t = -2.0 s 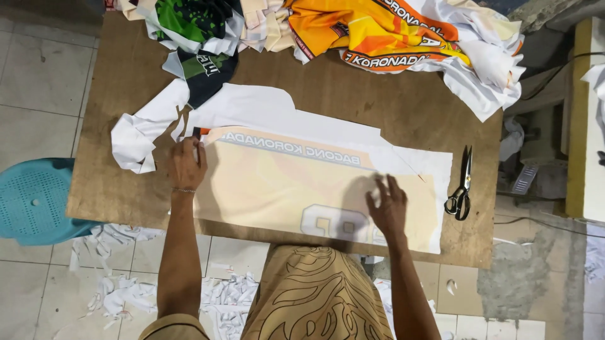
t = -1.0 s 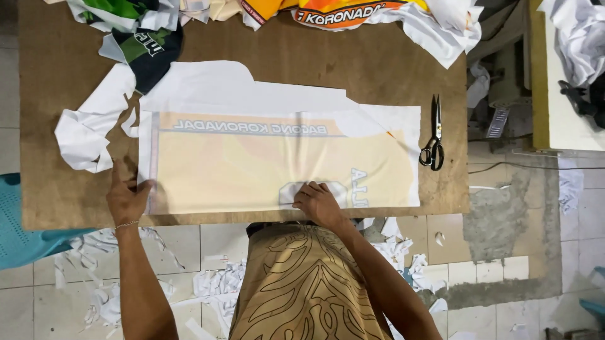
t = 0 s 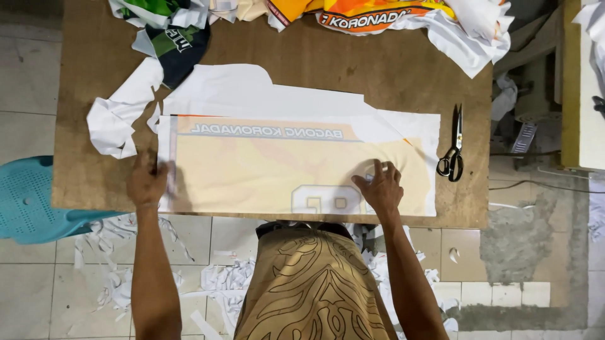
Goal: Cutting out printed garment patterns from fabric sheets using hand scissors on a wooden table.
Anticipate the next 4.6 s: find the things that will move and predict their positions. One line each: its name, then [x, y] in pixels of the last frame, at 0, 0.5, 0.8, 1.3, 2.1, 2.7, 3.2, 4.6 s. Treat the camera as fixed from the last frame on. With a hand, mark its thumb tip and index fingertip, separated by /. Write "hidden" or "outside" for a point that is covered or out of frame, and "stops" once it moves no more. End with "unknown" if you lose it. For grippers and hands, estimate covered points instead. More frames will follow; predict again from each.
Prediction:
black tailor scissors: [454, 149] [454, 149] [454, 149] [452, 143] [458, 259] [431, 248] [430, 245] [429, 236]
left hand: [164, 162]/[151, 153] [169, 113]/[168, 109] [230, 126]/[211, 114] [404, 176]/[410, 161] [424, 190]/[426, 166] [419, 177]/[416, 146] [422, 181]/[422, 154] [419, 195]/[420, 167]
right hand: [352, 177]/[374, 160] [354, 176]/[374, 160] [397, 170]/[409, 159] [437, 165]/[450, 155] [449, 275]/[451, 261] [420, 265]/[421, 258] [418, 261]/[422, 257] [414, 255]/[422, 255]

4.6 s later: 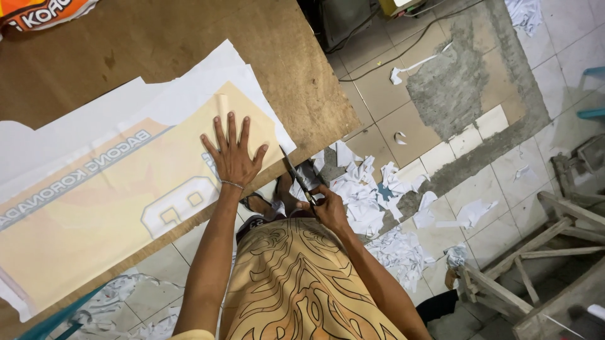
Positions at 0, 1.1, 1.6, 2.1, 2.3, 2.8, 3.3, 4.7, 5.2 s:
black tailor scissors: [299, 179] [273, 158] [291, 138] [289, 130] [288, 129] [277, 121] [256, 108] [358, 121] [325, 115]
left hand: [266, 147]/[247, 118] [259, 146]/[244, 119] [262, 145]/[237, 117] [264, 143]/[239, 116] [264, 143]/[239, 116] [264, 144]/[236, 117] [263, 143]/[234, 116] [290, 136]/[270, 104] [310, 145]/[301, 128]
right hand: [297, 206]/[310, 197] [260, 177]/[275, 179] [305, 164]/[310, 149] [300, 155]/[304, 142] [300, 155]/[306, 143] [300, 144]/[296, 136] [280, 133]/[274, 127] [356, 142]/[371, 135] [335, 134]/[340, 116]

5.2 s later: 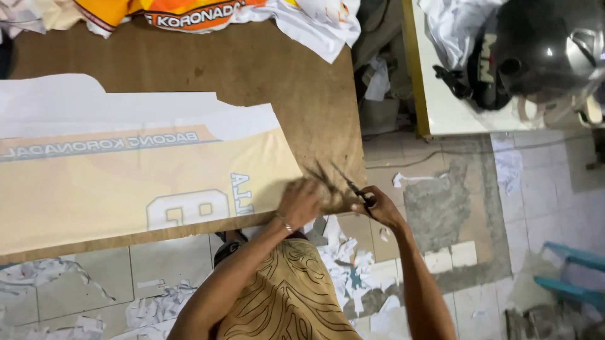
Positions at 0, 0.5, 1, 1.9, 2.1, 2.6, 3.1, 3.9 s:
black tailor scissors: [354, 188] [305, 126] [303, 124] [286, 127] [278, 129] [251, 138] [234, 151] [202, 135]
left hand: [328, 206]/[326, 189] [311, 192]/[297, 170] [315, 187]/[296, 170] [316, 187]/[298, 168] [317, 187]/[298, 168] [288, 185]/[282, 169] [226, 193]/[225, 180] [210, 201]/[214, 184]
right hand: [354, 206]/[361, 193] [322, 143]/[319, 122] [319, 137]/[313, 120] [304, 138]/[301, 123] [296, 147]/[292, 126] [271, 159]/[275, 137] [238, 175]/[256, 163] [201, 158]/[213, 156]

